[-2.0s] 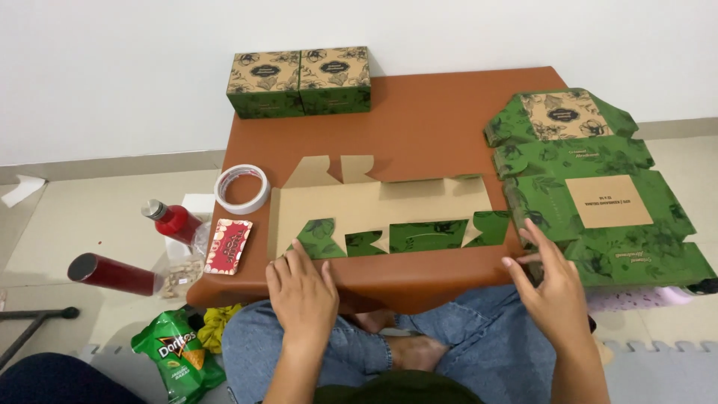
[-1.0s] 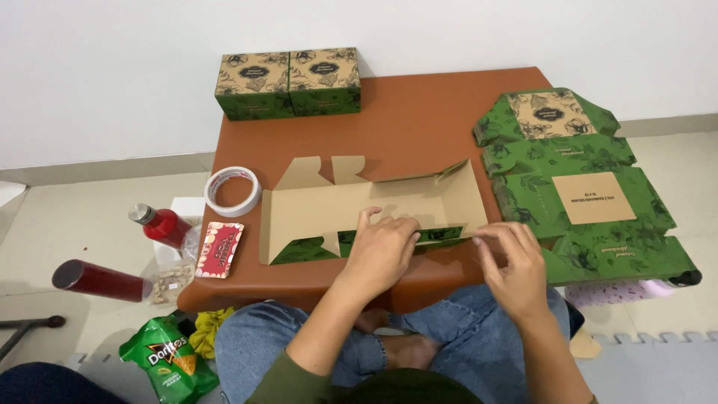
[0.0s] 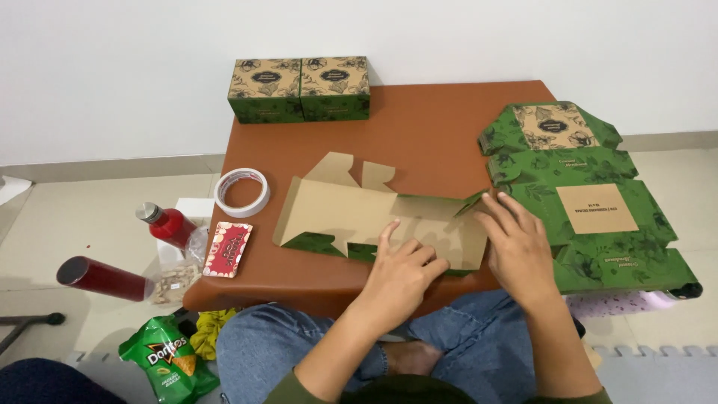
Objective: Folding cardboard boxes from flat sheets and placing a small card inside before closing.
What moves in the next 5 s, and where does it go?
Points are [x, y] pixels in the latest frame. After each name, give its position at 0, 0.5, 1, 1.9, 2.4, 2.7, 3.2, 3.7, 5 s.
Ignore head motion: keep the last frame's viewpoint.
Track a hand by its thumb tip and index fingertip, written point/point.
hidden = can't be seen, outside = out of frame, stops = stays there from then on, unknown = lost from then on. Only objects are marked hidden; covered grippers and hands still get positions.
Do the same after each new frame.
green and tan cardboard box: [379, 222] [412, 229] [389, 223] [386, 217] [386, 214] [389, 215] [391, 210] [391, 203] [390, 202]
left hand: [432, 263]/[440, 267] [366, 282]/[381, 271] [393, 327]/[398, 308] [362, 294]/[359, 294] [369, 285]/[366, 269] [374, 279]/[371, 273] [377, 279]/[374, 275] [383, 283]/[380, 277] [368, 260]/[365, 244]
right hand: [499, 231]/[477, 215] [515, 283]/[511, 270] [430, 335]/[428, 323] [396, 274]/[397, 267] [443, 255]/[428, 235] [459, 239]/[454, 230] [419, 257]/[416, 250] [405, 275]/[389, 266] [414, 277]/[407, 264]

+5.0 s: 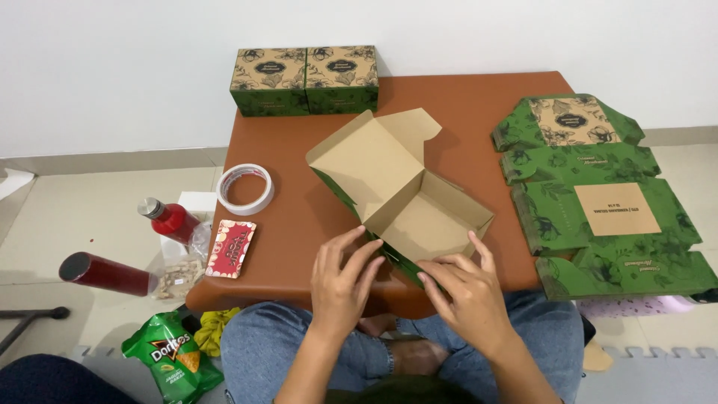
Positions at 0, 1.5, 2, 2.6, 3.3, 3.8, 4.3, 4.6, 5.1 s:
small red card: [231, 248] [231, 248] [231, 248] [231, 248] [246, 246] [358, 274] [405, 221] [396, 224] [410, 229]
left hand: [378, 259]/[375, 243] [394, 256]/[392, 252] [403, 292]/[398, 274] [259, 256]/[241, 240] [246, 260]/[242, 250] [352, 266]/[348, 257] [365, 228]/[364, 209] [372, 244]/[378, 238] [357, 236]/[364, 230]
right hand: [425, 277]/[418, 264] [416, 279]/[411, 268] [459, 280]/[450, 263] [432, 279]/[422, 268] [429, 278]/[421, 267] [421, 281]/[425, 251] [434, 211]/[430, 220] [423, 214]/[427, 224] [458, 155]/[465, 139]

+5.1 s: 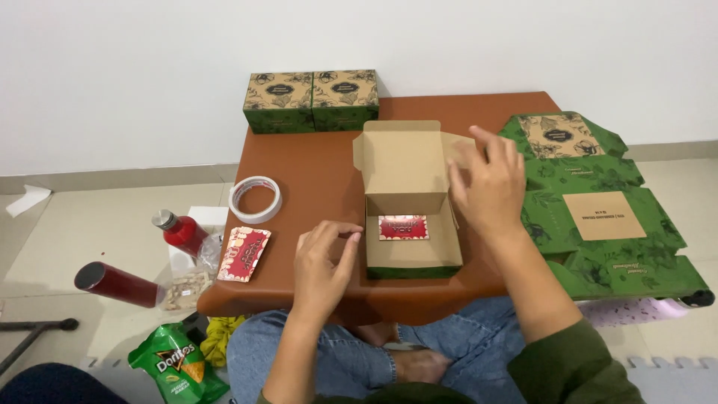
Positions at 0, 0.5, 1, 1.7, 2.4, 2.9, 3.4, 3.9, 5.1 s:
green and tan cardboard box: [409, 202] [407, 200] [415, 230] [417, 230] [414, 230] [414, 231] [412, 229] [418, 193] [417, 92]
left hand: [356, 238]/[363, 233] [361, 237]/[365, 232] [371, 230]/[347, 192] [360, 229]/[354, 193] [364, 262]/[365, 237] [369, 260]/[368, 250] [367, 265]/[366, 261] [377, 222]/[378, 219] [401, 154]/[387, 112]
right hand: [450, 164]/[456, 149] [463, 156]/[480, 127] [474, 219]/[472, 183] [467, 233]/[460, 195] [466, 266]/[465, 237] [460, 267]/[458, 253] [461, 280]/[454, 264] [458, 222]/[455, 220] [444, 138]/[448, 108]

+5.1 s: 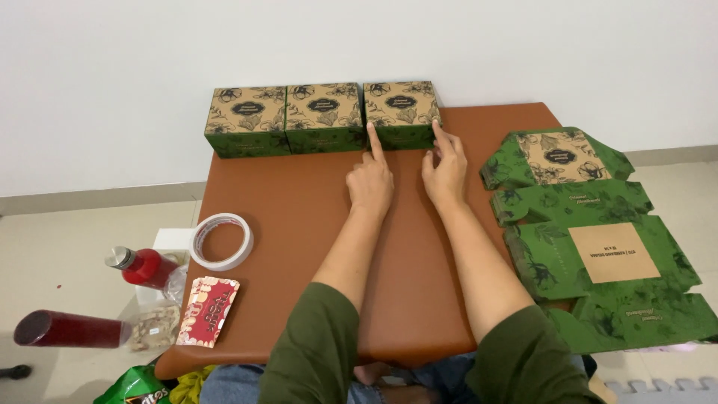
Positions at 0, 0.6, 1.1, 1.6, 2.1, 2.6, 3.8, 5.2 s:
flat green and tan box sheet: [597, 238] [597, 238] [597, 238] [597, 238] [597, 238] [599, 233] [615, 212] [385, 260]
left hand: [386, 170]/[368, 126] [386, 170]/[367, 128] [385, 169]/[365, 129] [378, 180]/[363, 149] [485, 314]/[486, 268] [546, 314]/[509, 248] [555, 315]/[512, 245] [378, 371]/[385, 349]
right hand: [433, 155]/[436, 122] [423, 161]/[437, 120] [420, 165]/[431, 125] [412, 239]/[417, 205] [545, 341]/[547, 317] [578, 333]/[568, 311] [699, 265]/[710, 260] [462, 360]/[472, 323]

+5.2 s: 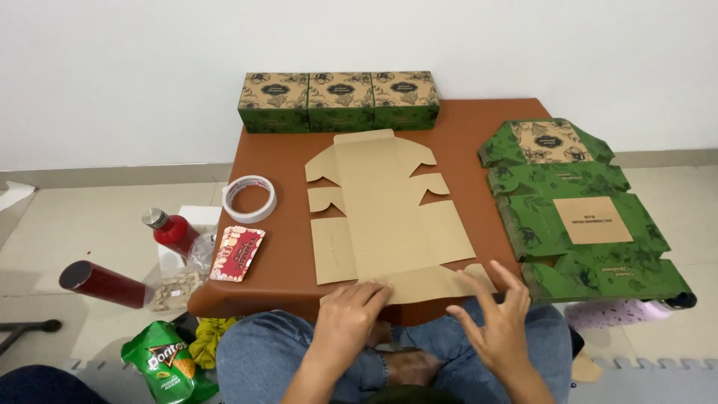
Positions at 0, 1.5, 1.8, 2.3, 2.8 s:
flat green and tan box sheet: [387, 219] [384, 203] [387, 200] [390, 201] [396, 227]
left hand: [378, 306]/[385, 287] [339, 248]/[335, 230] [344, 252]/[343, 237] [324, 258]/[337, 234] [336, 312]/[342, 270]
right hand: [452, 305]/[461, 274] [423, 266]/[440, 234] [418, 270]/[445, 235] [356, 276]/[372, 238] [463, 306]/[454, 275]

